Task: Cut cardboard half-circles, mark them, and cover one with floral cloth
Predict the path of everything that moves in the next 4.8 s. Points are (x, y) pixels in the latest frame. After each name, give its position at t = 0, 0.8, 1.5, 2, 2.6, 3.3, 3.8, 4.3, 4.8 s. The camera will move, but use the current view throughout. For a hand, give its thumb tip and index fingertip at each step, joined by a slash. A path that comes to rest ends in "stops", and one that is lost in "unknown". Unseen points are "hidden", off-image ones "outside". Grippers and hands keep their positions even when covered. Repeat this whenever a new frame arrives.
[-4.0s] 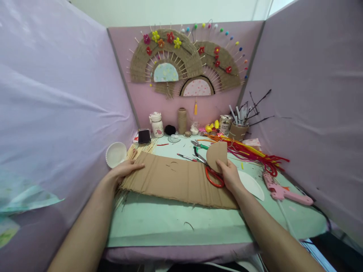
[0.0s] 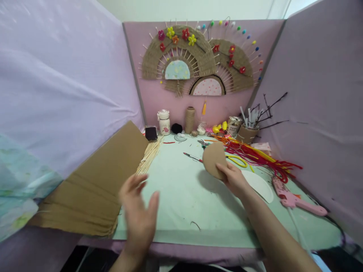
cardboard half-circle: (214, 159) (180, 158) (191, 165) (193, 166) (178, 154) (180, 163) stops
cardboard half-circle: (215, 159) (181, 158) (194, 165) (197, 165) (199, 161) (200, 157) (188, 161) (182, 160) (208, 183)
red and silver pen: (193, 157) (199, 154) (206, 151) (205, 152) (211, 149) (218, 146) (211, 149) (213, 149) (249, 142)
left hand: (167, 181)/(152, 166) (178, 154)/(176, 152) (192, 160)/(195, 160) (199, 165)/(201, 160) (177, 151)/(189, 151) (183, 153)/(179, 145) (186, 156)/(195, 153) (176, 153)/(189, 147) (206, 193)/(213, 171)
right hand: (215, 164)/(214, 161) (189, 158)/(191, 158) (202, 156)/(200, 157) (198, 156)/(200, 157) unknown

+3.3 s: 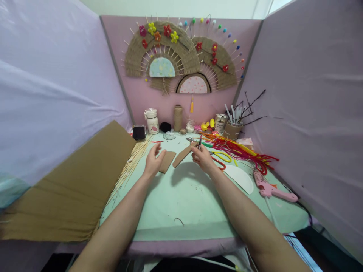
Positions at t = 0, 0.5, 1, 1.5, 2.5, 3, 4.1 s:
cardboard half-circle: (184, 155) (171, 159) (166, 159) (193, 180) (186, 177) stops
red and silver pen: (200, 143) (194, 146) (196, 146) (230, 138) (185, 137) hidden (202, 148)
clear plastic protractor: (169, 136) (169, 136) (169, 136) (169, 136) (169, 136) (164, 137) (188, 156)
left hand: (168, 151)/(164, 144) (169, 154)/(179, 151) (158, 152)/(173, 146) (190, 190)/(197, 168) (191, 191)/(195, 169) (190, 193)/(193, 172) (182, 161)/(185, 165)
right hand: (191, 146)/(191, 145) (185, 149)/(186, 148) (187, 148)/(189, 151) (220, 134)/(220, 139) (182, 141)/(183, 142) (164, 138)/(166, 135) (195, 154)/(192, 156)

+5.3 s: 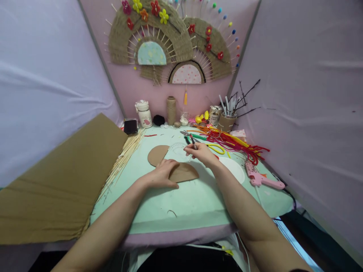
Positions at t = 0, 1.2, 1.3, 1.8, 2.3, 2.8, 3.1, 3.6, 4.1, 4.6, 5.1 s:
cardboard half-circle: (157, 154) (157, 154) (157, 154) (157, 154) (157, 154) (160, 152) (160, 152) (165, 150) (176, 173) (176, 174) (178, 172)
cardboard half-circle: (183, 172) (183, 172) (183, 172) (183, 172) (183, 172) (175, 169) (175, 165) (183, 149) stops
red and silver pen: (193, 141) (187, 162) (186, 164) (187, 163) (196, 147) (180, 166) (181, 159) (187, 145) (185, 164) (188, 159) (188, 158)
clear plastic protractor: (179, 149) (178, 169) (178, 170) (178, 169) (179, 169) (176, 171) (178, 165) (182, 150) (177, 170) (177, 175) (180, 175)
left hand: (178, 186)/(180, 164) (169, 180)/(173, 157) (168, 180)/(174, 157) (168, 179)/(173, 156) (172, 167)/(176, 169) (162, 157)/(153, 144) (162, 159)/(155, 144) (165, 161)/(160, 140) (173, 187)/(176, 156) (169, 181)/(174, 158) (174, 176)/(179, 167)
right hand: (185, 149)/(185, 150) (186, 176)/(182, 163) (185, 178)/(180, 164) (184, 173)/(180, 162) (192, 151)/(192, 152) (180, 179)/(172, 163) (179, 175)/(181, 161) (183, 154)/(188, 146) (182, 178)/(177, 164) (183, 172)/(180, 159) (185, 164)/(185, 163)

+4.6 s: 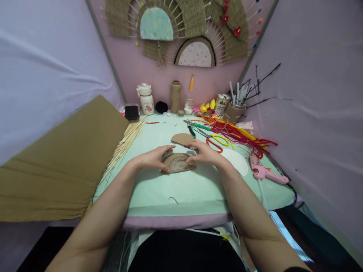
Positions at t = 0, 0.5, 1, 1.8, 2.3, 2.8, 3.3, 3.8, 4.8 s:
clear plastic protractor: (179, 164) (182, 164) (180, 163) (180, 161) (180, 161) (181, 161) (180, 158) (180, 150) (179, 146)
left hand: (170, 169)/(176, 146) (176, 164)/(181, 156) (171, 172)/(175, 153) (176, 166)/(176, 149) (176, 165)/(178, 152) (178, 165)/(179, 153) (174, 158)/(177, 151) (177, 162)/(176, 143) (181, 172)/(184, 153)
right hand: (185, 161)/(183, 148) (188, 153)/(187, 153) (187, 153)/(185, 150) (185, 148)/(182, 148) (189, 141)/(183, 140) (183, 148)/(185, 145) (183, 153)/(185, 149) (185, 151)/(188, 144) (187, 144)/(190, 140)

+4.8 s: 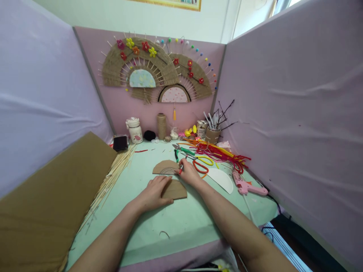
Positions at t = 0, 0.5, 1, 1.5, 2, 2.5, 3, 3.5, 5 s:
red and silver pen: (182, 166) hidden hidden hidden hidden hidden hidden (182, 112) (192, 203)
clear plastic ruler: hidden hidden hidden hidden hidden hidden hidden (180, 115) (171, 194)
left hand: (172, 200)/(173, 179) (172, 199)/(173, 179) (172, 197)/(172, 179) (172, 196)/(172, 178) (171, 196)/(172, 178) (170, 197)/(172, 179) (166, 205)/(172, 182) (170, 200)/(173, 177) (161, 183)/(159, 182)
right hand: (176, 170)/(179, 165) (200, 164)/(202, 159) (194, 160)/(196, 154) (193, 160)/(194, 155) (193, 157)/(195, 154) (201, 152)/(204, 141) (193, 116)/(192, 114) (181, 108)/(179, 112) (180, 205)/(186, 205)

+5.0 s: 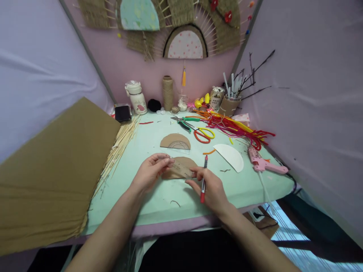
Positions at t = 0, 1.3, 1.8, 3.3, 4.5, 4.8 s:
red and silver pen: (204, 178) (219, 179) (215, 181) (218, 173) (201, 171) (201, 171)
clear plastic ruler: (181, 169) (186, 175) (185, 178) (188, 177) (184, 176) (184, 178)
left hand: (170, 158)/(168, 156) (165, 180)/(165, 172) (163, 181)/(165, 173) (205, 195)/(199, 177) (204, 196)/(199, 177) (200, 192)/(199, 178)
right hand: (191, 179)/(198, 181) (209, 179)/(213, 180) (207, 181)/(210, 182) (208, 177)/(210, 174) (195, 173)/(193, 170) (195, 173)/(193, 171)

